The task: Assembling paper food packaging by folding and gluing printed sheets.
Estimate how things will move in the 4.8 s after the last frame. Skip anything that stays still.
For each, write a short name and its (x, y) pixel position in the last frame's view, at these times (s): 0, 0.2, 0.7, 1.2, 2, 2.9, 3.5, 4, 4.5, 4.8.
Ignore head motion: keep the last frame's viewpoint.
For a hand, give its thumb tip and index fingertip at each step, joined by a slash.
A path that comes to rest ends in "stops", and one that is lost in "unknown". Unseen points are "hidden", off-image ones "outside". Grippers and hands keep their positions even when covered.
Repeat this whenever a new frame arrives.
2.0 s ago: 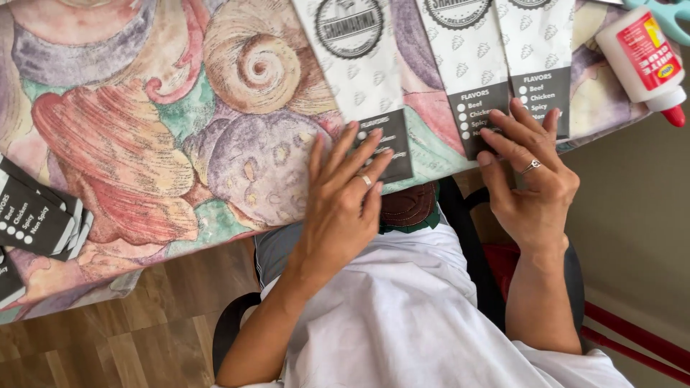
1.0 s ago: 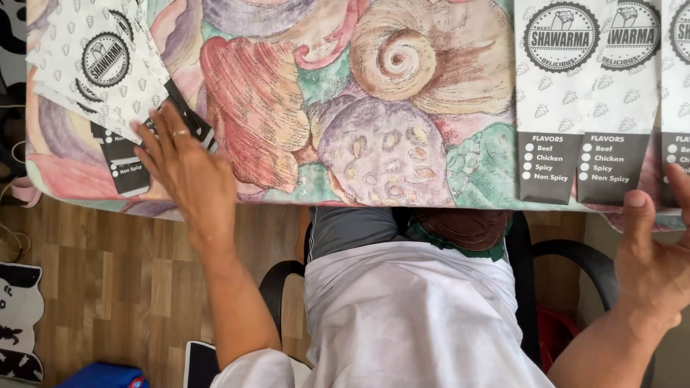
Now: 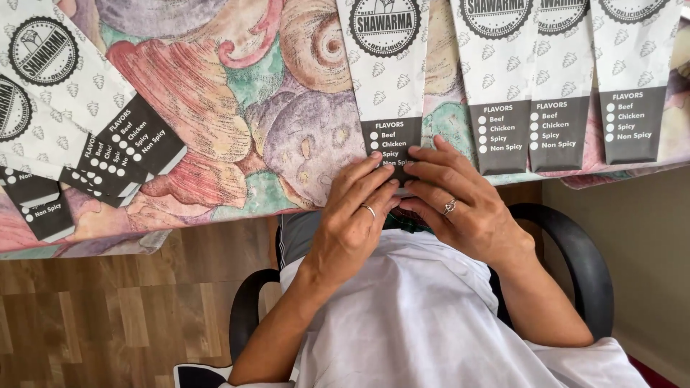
printed shawarma paper bag: (388, 71) (387, 74) (387, 76) (400, 71) (440, 67) stops
printed shawarma paper bag: (81, 84) (81, 84) (81, 84) (81, 84) (81, 84) (374, 69) (374, 74) (372, 76) (376, 76) (380, 75)
printed shawarma paper bag: hidden hidden hidden hidden hidden (44, 104) (44, 104) (44, 104) (177, 89) (313, 77)
left hand: (399, 193)/(396, 183) (396, 197)/(391, 186) (390, 181)/(394, 167) (395, 180)/(415, 156) (283, 156)/(289, 123) (390, 190)/(390, 161) (379, 189)/(379, 183) (361, 184)/(375, 175) (284, 188)/(266, 155) (338, 177)/(351, 155)
right hand: (402, 205)/(407, 187) (408, 200)/(411, 189) (405, 184)/(414, 180) (488, 169)/(478, 161) (556, 159)/(554, 150) (423, 192)/(426, 170) (402, 192)/(405, 191) (408, 183)/(404, 183) (417, 185)/(393, 178) (415, 188)/(396, 177)

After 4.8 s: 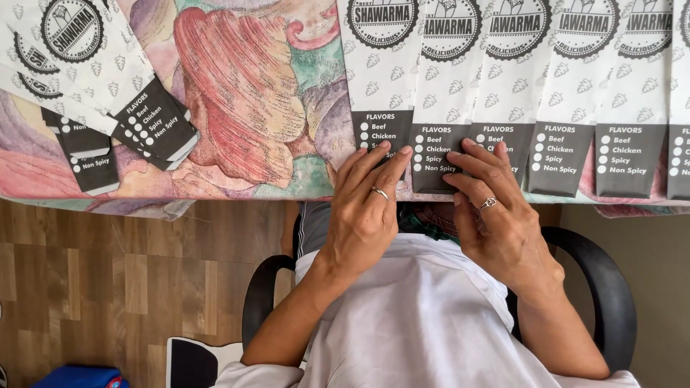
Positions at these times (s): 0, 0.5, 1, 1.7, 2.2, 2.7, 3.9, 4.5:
printed shawarma paper bag: (103, 65) (103, 65) (103, 65) (103, 65) (94, 67) (311, 77) (322, 82) (327, 80)
left hand: (386, 172)/(405, 152) (378, 197)/(377, 182) (377, 181)/(377, 181) (363, 183)/(387, 169) (186, 148)/(158, 101) (326, 172)/(349, 139) (325, 185)/(323, 187) (235, 149)/(180, 120)
right hand: (463, 193)/(447, 180) (397, 208)/(400, 192) (399, 185)/(402, 188) (435, 191)/(436, 177) (395, 196)/(388, 179) (395, 193)/(387, 180) (345, 187)/(348, 193) (352, 189)/(345, 185)

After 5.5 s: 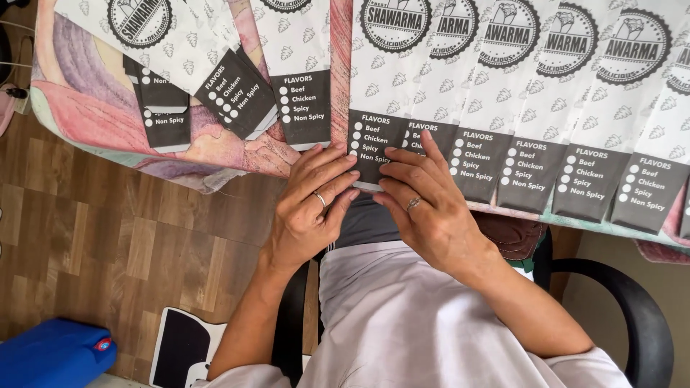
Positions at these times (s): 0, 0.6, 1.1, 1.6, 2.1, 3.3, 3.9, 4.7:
printed shawarma paper bag: (294, 38) (294, 38) (318, 45) (314, 59) stops
stack of shawarma paper bags: (172, 48) (172, 48) (172, 48) (172, 48) (172, 48) (174, 65) (93, 42) (44, 105)
left hand: (355, 186)/(359, 174) (349, 168)/(353, 166) (320, 162)/(324, 142) (299, 174)/(296, 156) (296, 163)/(295, 165) (260, 56)/(125, 27) (115, 60)/(128, 40) (253, 134)/(254, 116)
right hand: (374, 197)/(381, 185) (386, 176)/(384, 178) (391, 184)/(369, 170) (346, 182)/(338, 168) (313, 172)/(321, 177) (331, 170)/(313, 161) stops

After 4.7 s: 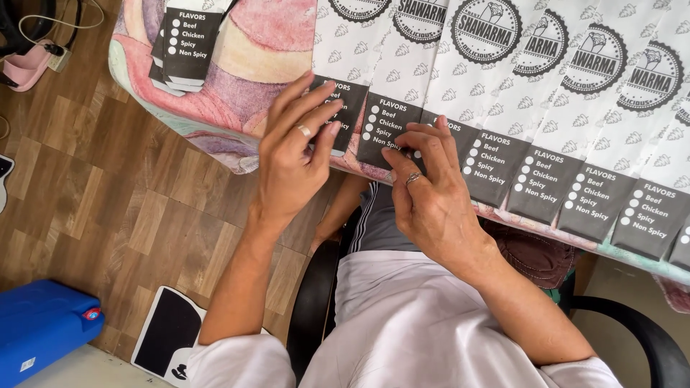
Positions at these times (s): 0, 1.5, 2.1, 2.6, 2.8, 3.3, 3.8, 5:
printed shawarma paper bag: (347, 41) (352, 39) (353, 40) (352, 45) (353, 44) (353, 46) (353, 41) (365, 48)
left hand: (334, 118)/(341, 101) (321, 137)/(314, 126) (313, 141)/(310, 144) (309, 139)/(308, 147) (307, 134)/(304, 141) (318, 135)/(303, 112) (270, 136)/(295, 109) (263, 135)/(261, 129)
right hand: (402, 167)/(387, 153) (338, 146)/(328, 139) (327, 148)/(334, 146) (329, 147)/(335, 149) (339, 145)/(344, 148) (342, 145)/(346, 143) (345, 147)/(336, 135) (269, 146)/(276, 137)

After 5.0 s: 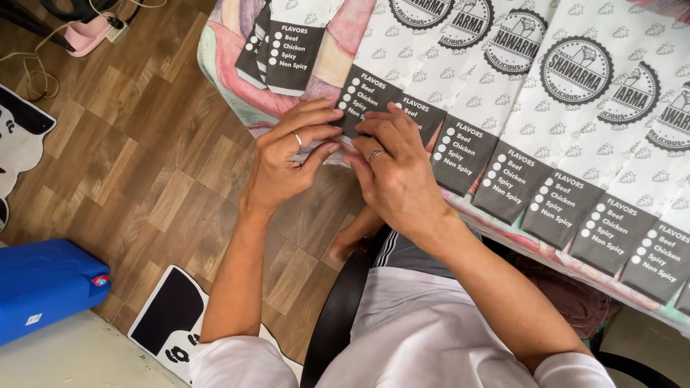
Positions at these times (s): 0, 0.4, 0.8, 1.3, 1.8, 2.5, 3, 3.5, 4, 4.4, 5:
printed shawarma paper bag: (397, 41) (392, 40) (390, 44) (395, 42) (417, 50) (423, 84) hidden hidden hidden hidden hidden
stack of shawarma paper bags: (289, 32) (289, 32) (289, 32) (289, 32) (329, 4) hidden hidden hidden hidden hidden hidden
left hand: (341, 139)/(342, 132) (341, 136)/(343, 124) (344, 119)/(340, 121) (334, 120)/(347, 117) (341, 46)/outside (417, 101)/(390, 86) outside outside outside outside outside
right hand: (344, 150)/(353, 143) (349, 143)/(357, 140) (358, 135)/(362, 139) (364, 141)/(366, 139) (377, 169)/(372, 146) outside outside outside outside outside outside

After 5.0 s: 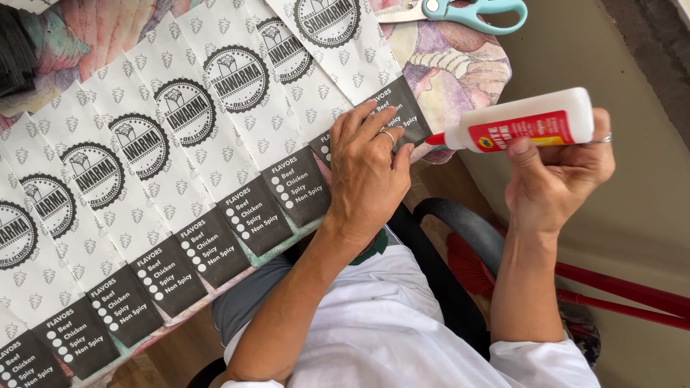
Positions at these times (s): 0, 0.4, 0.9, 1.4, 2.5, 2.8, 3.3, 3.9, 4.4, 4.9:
white glue bottle with red tip: (517, 124) (508, 123) (508, 121) (485, 143) (464, 152) (441, 163) (435, 165) (436, 168) (365, 200) (372, 194)
left hand: (406, 143)/(399, 134) (385, 136)/(399, 131) (388, 136)/(398, 132) (360, 179)/(358, 168) (368, 186)/(356, 168) (352, 176)/(357, 170) (334, 174)/(356, 170) (315, 208)/(308, 200) (314, 234)/(306, 197) (325, 232)/(306, 198)
right hand: (517, 143)/(559, 124) (500, 132)/(543, 126) (511, 133)/(545, 126) (495, 159)/(526, 135) (464, 168)/(506, 154) (438, 179)/(477, 164) (434, 180)/(474, 164) (443, 180)/(479, 161) (364, 220)/(393, 194) (373, 212)/(400, 181)

